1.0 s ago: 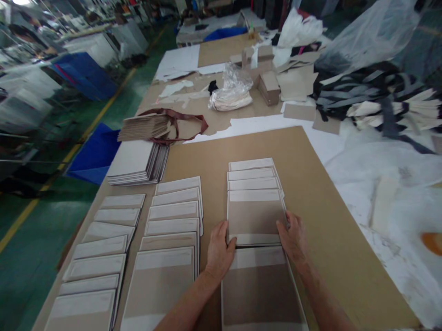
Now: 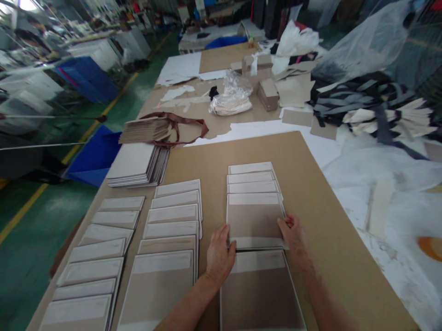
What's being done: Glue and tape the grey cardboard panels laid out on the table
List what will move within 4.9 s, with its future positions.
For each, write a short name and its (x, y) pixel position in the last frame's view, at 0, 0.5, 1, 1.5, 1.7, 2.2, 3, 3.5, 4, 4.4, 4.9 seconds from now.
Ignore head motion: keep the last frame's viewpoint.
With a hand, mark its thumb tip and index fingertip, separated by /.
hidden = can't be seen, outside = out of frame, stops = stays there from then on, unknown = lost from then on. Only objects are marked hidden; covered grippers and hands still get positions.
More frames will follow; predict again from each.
grey taped panel with dark brown back: (256, 222) (229, 234) (175, 274) (257, 305) (259, 302) (255, 298) (257, 298) hidden hidden hidden hidden
grey taped panel with dark brown back: (252, 188) (252, 188) (252, 188) (252, 188) (252, 188) (252, 188) (255, 206) (257, 293) (248, 291) stops
grey taped panel with dark brown back: (251, 178) (251, 178) (251, 178) (251, 178) (251, 178) (251, 178) (251, 178) (251, 178) (254, 195) (254, 194) (229, 232)
left hand: (231, 242)/(230, 226) (237, 262)/(215, 232) (156, 283)/(153, 274) (222, 283)/(220, 269) (223, 290)/(221, 271) (222, 281)/(216, 261) (230, 223)/(225, 217) (221, 300)/(220, 311) (230, 222)/(229, 210) (232, 222)/(230, 212) (208, 245)/(205, 229)

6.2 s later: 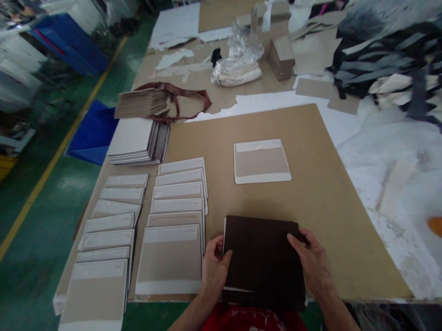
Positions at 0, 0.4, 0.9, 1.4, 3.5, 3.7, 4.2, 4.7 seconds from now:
stack of grey and dark brown cardboard panels: (264, 267) (261, 265) (264, 267) (271, 238) (267, 236) (266, 237) (265, 237) (260, 236)
grey taped panel with dark brown back: (263, 257) (259, 268) (263, 271) (270, 231) hidden hidden hidden hidden
grey taped panel with dark brown back: (262, 161) (262, 161) (262, 161) (262, 161) (267, 231) (266, 233) (265, 234) (259, 233)
left hand: (229, 250)/(225, 238) (231, 268)/(222, 249) (236, 265)/(228, 251) (233, 238)/(223, 218) (232, 228)/(228, 236) (231, 233)/(228, 241) (230, 233)/(228, 240) (230, 234)/(227, 233)
right hand: (291, 235)/(293, 231) (287, 249)/(296, 241) (287, 245)/(288, 241) (299, 246)/(303, 226) unknown

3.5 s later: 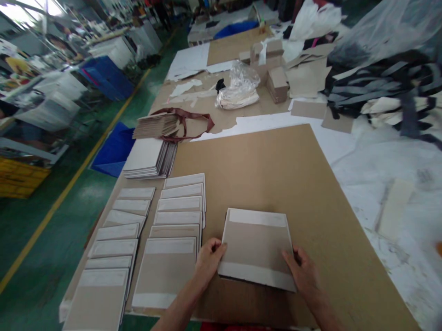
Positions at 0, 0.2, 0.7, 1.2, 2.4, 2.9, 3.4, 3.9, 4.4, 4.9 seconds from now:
grey taped panel with dark brown back: (165, 271) (165, 271) (165, 271) (165, 271) (172, 275) (91, 314) (44, 326) (250, 259) (255, 248) (257, 250)
left hand: (225, 242)/(222, 250) (225, 248)/(223, 255) (225, 248)/(222, 255) (225, 248)/(222, 247) (150, 287)/(150, 266) (85, 318)/(85, 286) unknown

